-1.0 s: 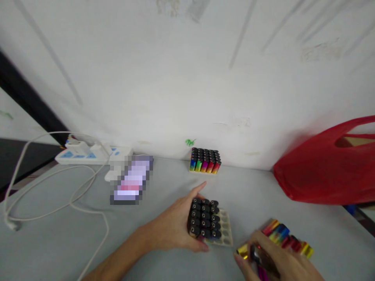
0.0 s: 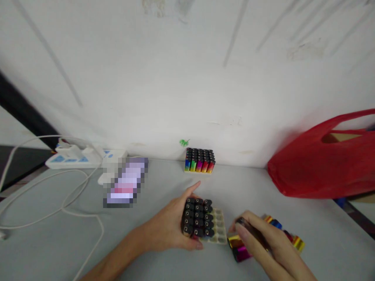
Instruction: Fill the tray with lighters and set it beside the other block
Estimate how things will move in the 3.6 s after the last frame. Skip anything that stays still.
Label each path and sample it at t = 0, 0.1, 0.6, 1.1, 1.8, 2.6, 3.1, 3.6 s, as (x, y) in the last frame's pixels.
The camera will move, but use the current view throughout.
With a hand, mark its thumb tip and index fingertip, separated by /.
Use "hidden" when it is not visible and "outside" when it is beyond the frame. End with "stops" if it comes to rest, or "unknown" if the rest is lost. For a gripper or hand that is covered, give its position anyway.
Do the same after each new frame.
gold and silver lighter: (253, 233) (229, 207) (237, 198) (236, 199) (228, 200) (236, 201) (233, 202) (233, 201)
right hand: (232, 239)/(236, 245) (221, 202)/(225, 222) (238, 179)/(241, 210) (234, 185)/(241, 212) (229, 185)/(221, 201) (235, 190)/(240, 216) (232, 188)/(237, 216) (230, 190)/(236, 216)

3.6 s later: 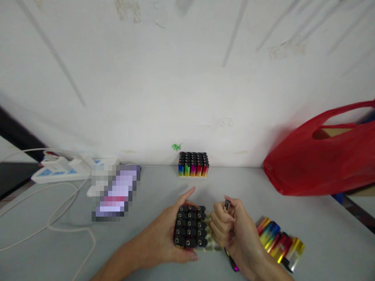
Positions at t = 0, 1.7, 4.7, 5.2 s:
gold and silver lighter: (227, 207) (207, 209) (210, 213) (210, 213)
magenta and gold lighter: (235, 265) (235, 265) (235, 265) (234, 256)
right hand: (223, 195)/(231, 222) (207, 205)/(204, 202) unknown

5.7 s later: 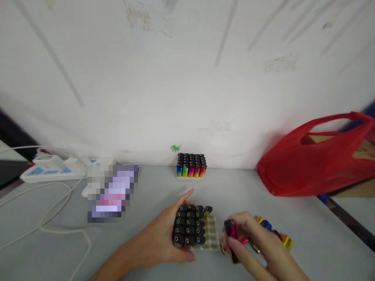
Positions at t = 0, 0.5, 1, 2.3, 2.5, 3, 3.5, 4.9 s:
magenta and gold lighter: (233, 238) (231, 193) (229, 192) (230, 199) (229, 200) (231, 199) (229, 201) (213, 213)
left hand: (196, 267)/(194, 191) (196, 272)/(193, 190) (193, 261)/(194, 191) (194, 258)/(195, 191) (194, 258)/(194, 191) (195, 257)/(194, 190) (194, 257)/(193, 190) (191, 246)/(191, 188)
right hand: (232, 242)/(227, 238) (228, 176)/(216, 190) (227, 179)/(220, 194) (227, 189)/(231, 210) (227, 190)/(231, 211) (232, 188)/(235, 211) (227, 189)/(232, 215) (210, 202)/(205, 203)

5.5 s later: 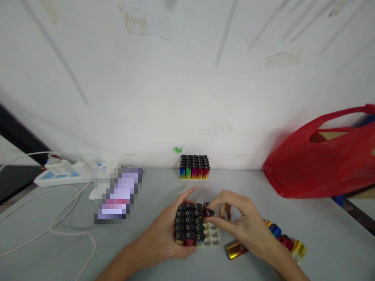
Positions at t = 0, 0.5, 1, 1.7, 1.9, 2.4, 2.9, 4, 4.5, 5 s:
red and gold lighter: (238, 249) (238, 249) (239, 248) (232, 218) (239, 210) (237, 197) (238, 193) (239, 200) (235, 204) (231, 210)
right hand: (207, 221)/(207, 214) (215, 218)/(216, 213) (237, 266)/(236, 244) (222, 210)/(225, 222) (225, 194)/(235, 220) (233, 181)/(231, 197) (240, 178)/(232, 195) (238, 186)/(241, 213) (232, 190)/(237, 218) (226, 196)/(233, 222)

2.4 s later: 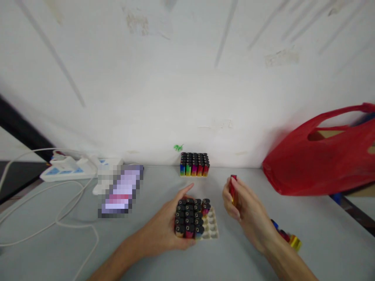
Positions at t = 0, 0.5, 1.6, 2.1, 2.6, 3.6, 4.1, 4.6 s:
red and gold lighter: (234, 191) (236, 187) (236, 194) (231, 199) (227, 204) (228, 204) (229, 201) (224, 196)
left hand: (198, 247)/(195, 186) (196, 247)/(195, 187) (195, 249)/(195, 188) (195, 248)/(194, 189) (195, 249)/(195, 189) (196, 249)/(195, 188) (194, 254)/(192, 184) (196, 253)/(193, 184)
right hand: (232, 178)/(229, 193) (239, 175)/(231, 191) (236, 183)/(239, 209) (231, 186)/(235, 213) (225, 192)/(231, 217) (227, 188)/(231, 217) (227, 190)/(232, 215) (223, 188)/(216, 188)

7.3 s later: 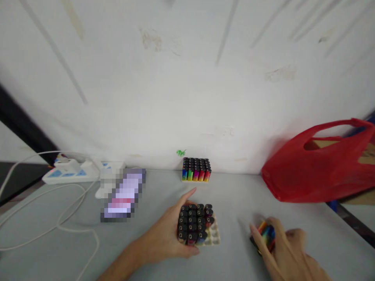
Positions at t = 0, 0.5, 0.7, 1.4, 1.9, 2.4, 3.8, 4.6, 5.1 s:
red and gold lighter: (258, 232) (220, 212) (218, 208) (225, 197) (238, 188) (240, 194) (240, 204) (239, 207) (235, 210)
bunch of multicolored lighters: (272, 240) (231, 217) (229, 213) (231, 221) stops
right hand: (259, 242)/(257, 225) (223, 216)/(224, 209) (218, 209)/(224, 204) (220, 194)/(224, 201) (233, 188)/(227, 184) (230, 193)/(233, 198) (229, 195)/(233, 219) (230, 198)/(233, 225) (225, 201)/(228, 228)

